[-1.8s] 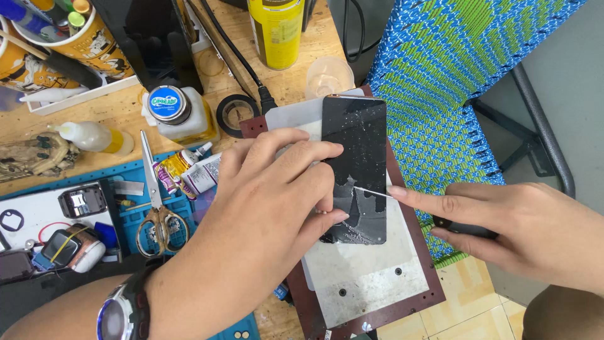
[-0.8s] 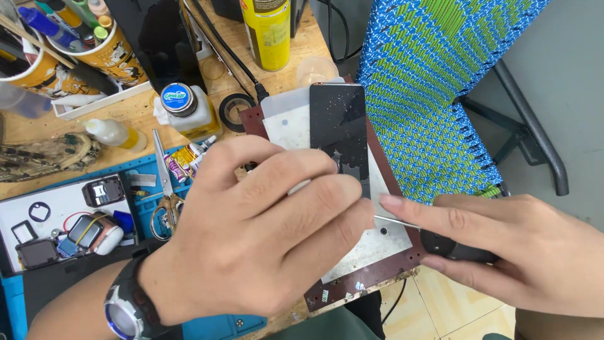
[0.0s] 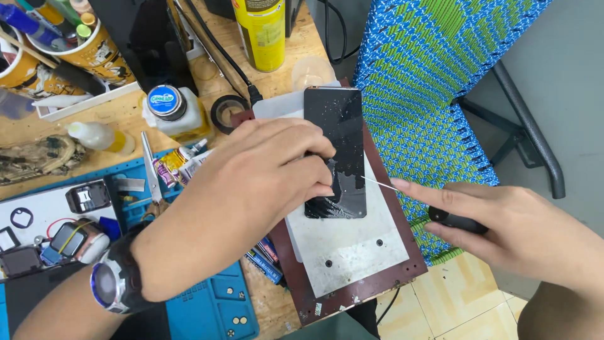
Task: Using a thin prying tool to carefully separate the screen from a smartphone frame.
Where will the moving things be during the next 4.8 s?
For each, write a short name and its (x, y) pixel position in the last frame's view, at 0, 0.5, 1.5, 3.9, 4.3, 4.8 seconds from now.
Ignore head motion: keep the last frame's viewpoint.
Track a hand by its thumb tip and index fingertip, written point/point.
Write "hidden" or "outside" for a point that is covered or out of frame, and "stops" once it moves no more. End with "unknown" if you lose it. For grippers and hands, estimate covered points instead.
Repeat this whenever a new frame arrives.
black-handled tool with thin metal rod: (447, 219) (435, 214) (440, 221) (426, 184) (426, 191) (423, 195)
left hand: (330, 189)/(317, 186) (324, 188)/(311, 188) (326, 183)/(315, 184) outside (335, 219)/(320, 171) (330, 212)/(322, 166)
right hand: (434, 235)/(399, 184) (423, 229)/(384, 184) (428, 235)/(386, 192) (416, 199)/(372, 154) (419, 205)/(372, 162) (418, 209)/(373, 167)

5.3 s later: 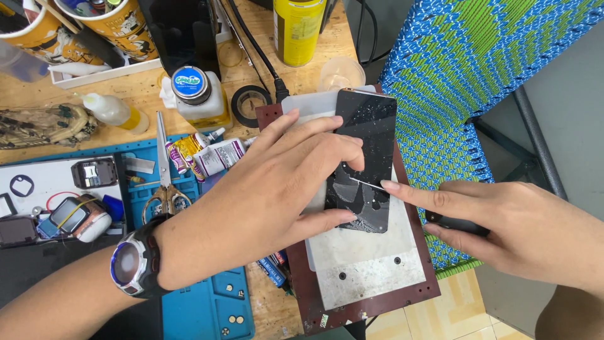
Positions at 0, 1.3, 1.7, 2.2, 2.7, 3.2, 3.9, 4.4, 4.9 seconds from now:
black-handled tool with thin metal rod: (444, 221) (453, 227) (460, 253) (447, 213) (449, 214) (448, 216) (456, 226) (455, 227) (456, 232)
left hand: (349, 219)/(349, 172) (370, 223)/(379, 169) (360, 193)/(356, 212) (336, 196)/(325, 201) (346, 208)/(328, 199) (346, 206)/(329, 197) (350, 204)/(336, 197) (350, 203)/(333, 202) (349, 199)/(332, 201)
right hand: (436, 235)/(393, 188) (443, 244)/(405, 186) (453, 275)/(415, 209) (435, 230)/(397, 179) (437, 230)/(398, 180) (435, 232)/(397, 181) (445, 242)/(406, 193) (445, 242)/(403, 194) (445, 248)/(402, 199)

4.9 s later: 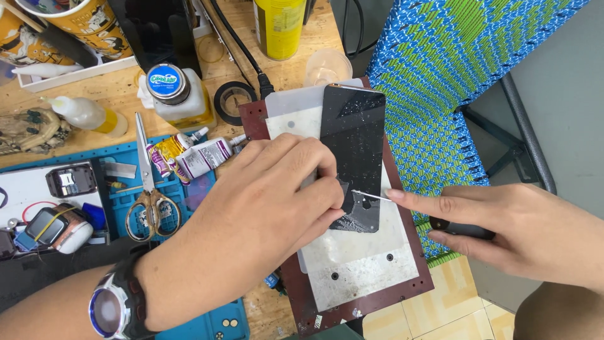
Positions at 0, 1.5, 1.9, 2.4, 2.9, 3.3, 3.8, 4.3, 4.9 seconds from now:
black-handled tool with thin metal rod: (448, 227) (471, 294) (453, 236) (447, 233) (455, 244) (452, 244) (452, 248) (455, 248) (455, 254)
black smartphone screen: (350, 159) (369, 190) (369, 190) (355, 174) (357, 171) stops
left hand: (338, 200)/(320, 204) (373, 261)/(372, 253) (313, 211)/(284, 206) (318, 234)/(309, 245) (328, 218)/(319, 237) (346, 225)/(326, 233) (349, 225)/(324, 234) (345, 219)/(323, 232) (341, 217)/(325, 235)
right hand: (437, 243)/(393, 195) (459, 313)/(427, 244) (439, 251)/(400, 198) (433, 247)/(393, 197) (441, 259)/(400, 209) (438, 260)/(395, 210) (439, 265)/(396, 216) (443, 264)/(398, 215) (441, 269)/(394, 222)

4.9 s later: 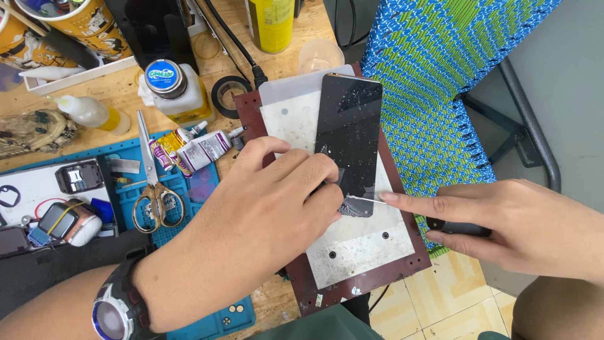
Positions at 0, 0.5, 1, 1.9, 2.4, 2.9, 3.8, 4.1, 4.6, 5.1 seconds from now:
black-handled tool with thin metal rod: (445, 227) (486, 269) outside outside outside (491, 265) (460, 227) (463, 228) (462, 236) (461, 239)
left hand: (330, 191)/(315, 210) (352, 216)/(326, 218) outside outside unknown
right hand: (434, 243)/(386, 199) (467, 288)/(474, 230) outside outside outside (478, 278)/(462, 225) (452, 234)/(419, 190) (452, 235)/(419, 191) (453, 243)/(417, 198) (453, 246)/(416, 203)

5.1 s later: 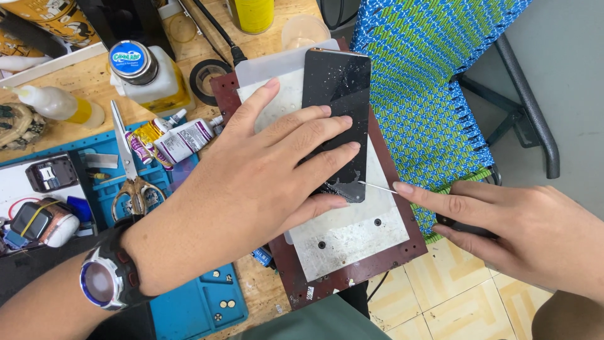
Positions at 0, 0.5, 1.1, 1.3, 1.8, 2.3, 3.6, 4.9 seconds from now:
black-handled tool with thin metal rod: (454, 224) (454, 229) (464, 230) (462, 240) (475, 279) (450, 211) (446, 225) (452, 235)
black smartphone screen: (335, 125) (335, 125) (333, 122) (335, 125) (338, 143) (330, 133) (334, 131) (337, 131)
left hand: (346, 201)/(349, 148) (348, 188)/(351, 147) (346, 180)/(352, 142) (360, 195)/(371, 157) (351, 221)/(359, 254) (328, 196)/(313, 199) (331, 190)/(318, 194) (332, 190)/(323, 193)
right hand: (446, 232)/(406, 188) (446, 235)/(405, 191) (454, 243)/(420, 191) (452, 253)/(421, 200) (457, 290)/(422, 227) (438, 221)/(403, 172) (436, 234)/(393, 190) (444, 245)/(399, 197)

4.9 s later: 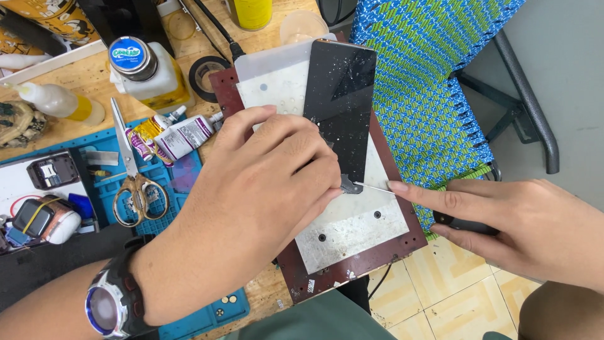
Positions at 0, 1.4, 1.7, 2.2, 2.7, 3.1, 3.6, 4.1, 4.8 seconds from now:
black-handled tool with thin metal rod: (452, 222) (454, 332) (455, 329) (461, 228) (455, 220) (454, 223) (452, 226) (453, 228) (432, 339)
left hand: (332, 177)/(323, 179) outside outside/(401, 315) (305, 177)/(310, 185) (311, 169)/(315, 191) (315, 171)/(321, 188) (306, 169)/(322, 187) (306, 165)/(321, 187) outside
right hand: (444, 232)/(399, 186) outside/(404, 283) outside/(406, 282) (449, 241)/(416, 189) (442, 228)/(405, 181) (441, 229)/(403, 183) (442, 233)/(402, 188) (443, 235)/(401, 190) (413, 338)/(395, 292)

